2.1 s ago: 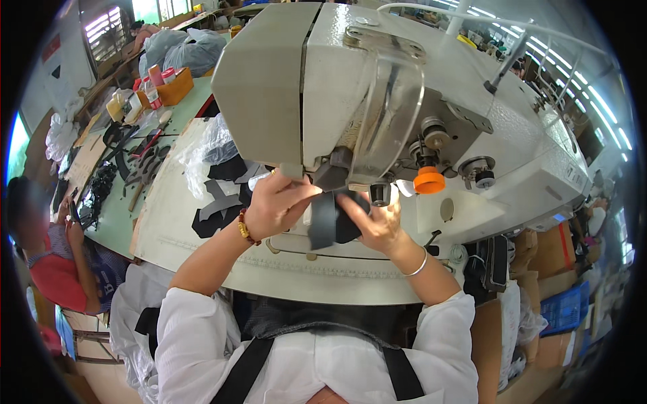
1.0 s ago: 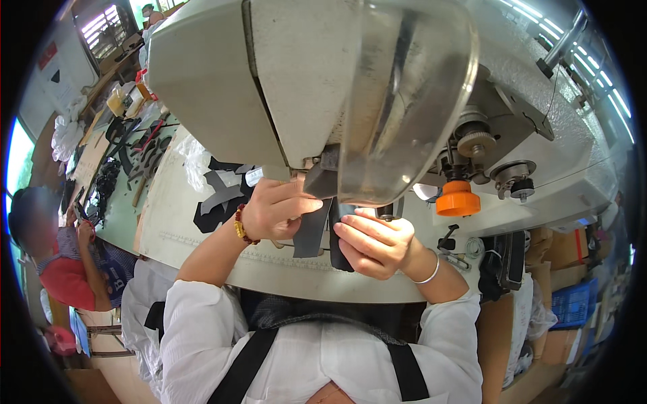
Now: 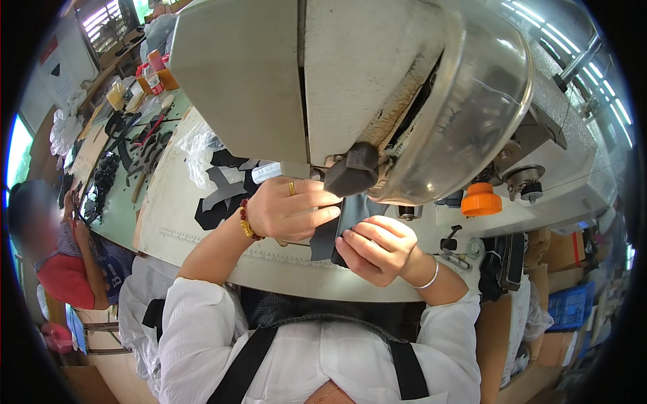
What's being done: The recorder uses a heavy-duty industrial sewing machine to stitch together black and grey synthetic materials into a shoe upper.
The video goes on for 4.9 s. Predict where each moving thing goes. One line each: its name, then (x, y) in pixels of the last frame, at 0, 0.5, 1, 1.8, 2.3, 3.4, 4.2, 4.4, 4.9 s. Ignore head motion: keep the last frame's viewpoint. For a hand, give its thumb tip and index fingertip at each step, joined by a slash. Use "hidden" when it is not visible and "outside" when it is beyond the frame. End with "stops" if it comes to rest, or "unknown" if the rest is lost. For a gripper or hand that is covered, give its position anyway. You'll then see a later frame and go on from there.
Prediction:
black and grey shoe upper: (342, 224) (347, 220) (351, 225) (357, 222) (358, 220) (356, 212) (340, 204) (346, 203) (356, 207)
left hand: (317, 213)/(332, 207) (323, 224)/(335, 214) (328, 222)/(332, 218) (332, 224)/(331, 221) (334, 220)/(333, 217) (323, 207)/(331, 203) (310, 213)/(334, 192) (317, 208)/(335, 196) (330, 204)/(338, 201)
right hand: (349, 248)/(341, 242) (347, 249)/(341, 242) (382, 217)/(355, 189) (388, 213)/(358, 182) (390, 212)/(359, 185) (387, 198)/(387, 194) (616, 215)/(614, 204) (613, 188)/(608, 182) (614, 178)/(608, 173)

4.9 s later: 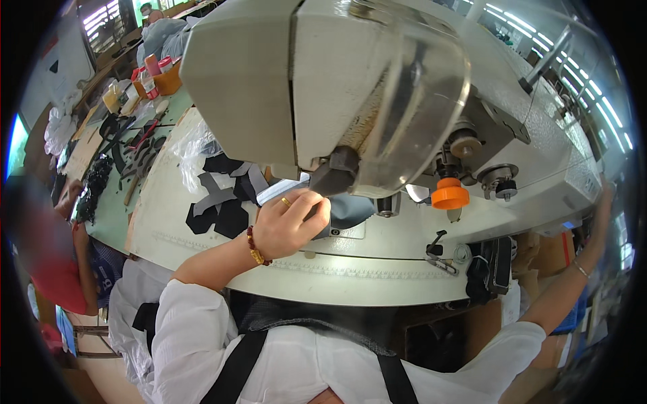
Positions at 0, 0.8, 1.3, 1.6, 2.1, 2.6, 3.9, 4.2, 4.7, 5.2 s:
black and grey shoe upper: (342, 212) (349, 212) (342, 210) (338, 215) (338, 217) (327, 219) (343, 219) (342, 216) (343, 216) (347, 213)
left hand: (317, 209)/(325, 206) (320, 211)/(324, 206) (317, 216)/(325, 209) (315, 216)/(323, 212) (310, 211)/(317, 208) (302, 209)/(319, 204) (316, 223)/(319, 217) (317, 226)/(321, 222) (318, 220)/(321, 218) (313, 222)/(315, 215)
right hand: (602, 180)/(595, 176) (525, 250)/(541, 230) (367, 213)/(358, 197) (371, 218)/(366, 206) (387, 199)/(376, 194) (341, 224)/(336, 223) (378, 201)/(374, 197) unknown

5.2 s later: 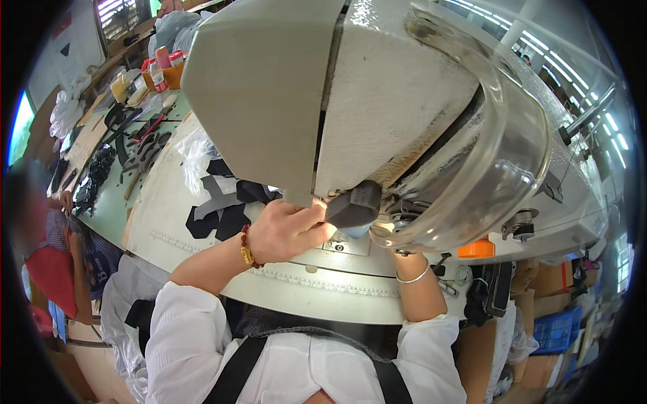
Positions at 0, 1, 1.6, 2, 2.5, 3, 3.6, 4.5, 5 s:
black and grey shoe upper: (354, 231) hidden hidden (352, 216) (404, 291) (418, 339) (496, 401) (437, 352) hidden
left hand: (319, 238)/(321, 232) (312, 215)/(322, 213) (308, 213)/(317, 211) (317, 209)/(329, 206) (339, 265)/(340, 245) (354, 324)/(373, 308) (362, 298)/(374, 287) (295, 290)/(305, 282) (178, 258)/(172, 247)

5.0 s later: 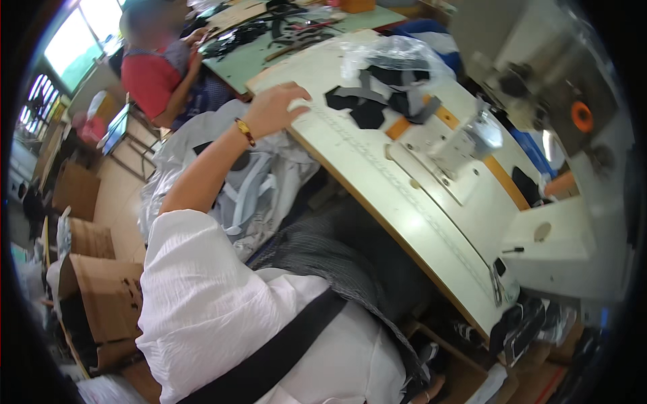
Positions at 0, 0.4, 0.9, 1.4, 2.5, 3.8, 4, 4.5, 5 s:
black and grey shoe upper: (239, 182) (240, 185) (242, 171) (407, 203) (449, 185) (467, 171) (467, 171) (467, 171) (463, 189)
black patch with grey strap: (366, 107) (366, 107) (366, 107) (366, 107) (366, 107) (378, 78) (390, 91) (412, 154) (445, 154)
left hand: (304, 110)/(304, 100) (210, 139)/(200, 144) (218, 145)/(220, 147) (380, 161)/(392, 124) (466, 124)/(465, 132) (360, 58)/(354, 59) (368, 70)/(358, 72) (362, 165)/(367, 162) (434, 177)/(449, 177)
right hand: (426, 361)/(434, 361) (396, 335)/(391, 302) (299, 219)/(287, 202) (417, 237)/(437, 213) (486, 154)/(485, 143) (384, 172)/(404, 131) (382, 117)/(396, 114) (428, 162)/(432, 151) (467, 154)/(470, 143)

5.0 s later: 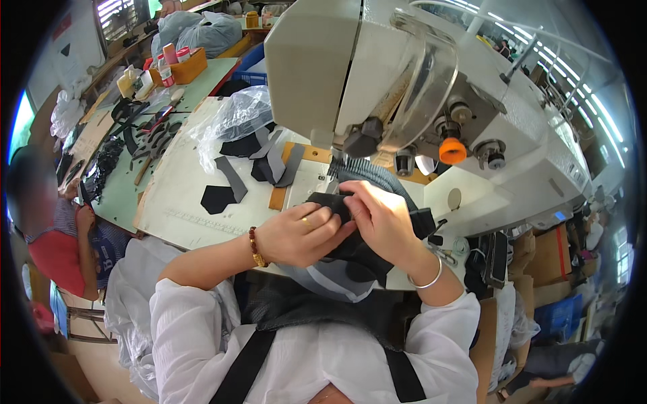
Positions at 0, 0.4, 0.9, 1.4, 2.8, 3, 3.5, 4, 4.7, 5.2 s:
black and grey shoe upper: (359, 247) (340, 246) (358, 241) (357, 243) (351, 244) (351, 244) (348, 247) (349, 241) (345, 242) (339, 223)
black patch with grey strap: (329, 207) (339, 200) (341, 206) (334, 214) (337, 217) (338, 217) (336, 218) (335, 217) (335, 216) (337, 201)
left hand: (330, 233)/(343, 227) (329, 203)/(343, 196) (329, 201)/(344, 195) (318, 202)/(333, 188) (326, 202)/(328, 198) (324, 200)/(328, 196) (327, 201)/(330, 196) (323, 197)/(326, 193) (326, 203)/(329, 193) (324, 199)/(338, 189)
right hand: (348, 200)/(345, 189) (365, 189)/(358, 169) (368, 196)/(373, 196) (366, 209)/(364, 197) (370, 222)/(373, 218) (371, 220)/(374, 214) (373, 220)/(376, 211) (369, 221)/(373, 214) (374, 208)/(379, 208) (348, 240)/(338, 225)

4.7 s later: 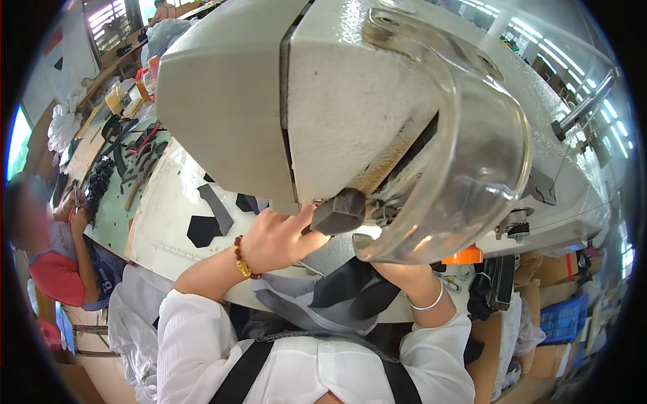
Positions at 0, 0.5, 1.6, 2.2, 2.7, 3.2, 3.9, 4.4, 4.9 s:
black and grey shoe upper: (334, 291) (321, 283) (338, 283) (330, 275) (317, 271) (319, 263) (332, 264) (413, 225) (397, 244)
black patch with grey strap: (326, 252) (323, 245) (307, 273) (307, 256) (286, 246) (301, 249) (304, 220) (330, 195) (318, 212)
left hand: (314, 240)/(317, 230) (309, 243)/(324, 232) (313, 254)/(319, 248) (303, 232)/(315, 226) (304, 230)/(313, 217) (303, 228)/(317, 215) (324, 290)/(304, 262) (405, 233)/(400, 210) (308, 227)/(319, 229)
right hand: (369, 242)/(374, 242) (336, 289)/(322, 280) (371, 231)/(373, 230) (368, 217)/(364, 213) (355, 247)/(347, 230) (353, 236)/(345, 214) (355, 258)/(340, 233) (347, 229)/(350, 230) (336, 260)/(323, 239)

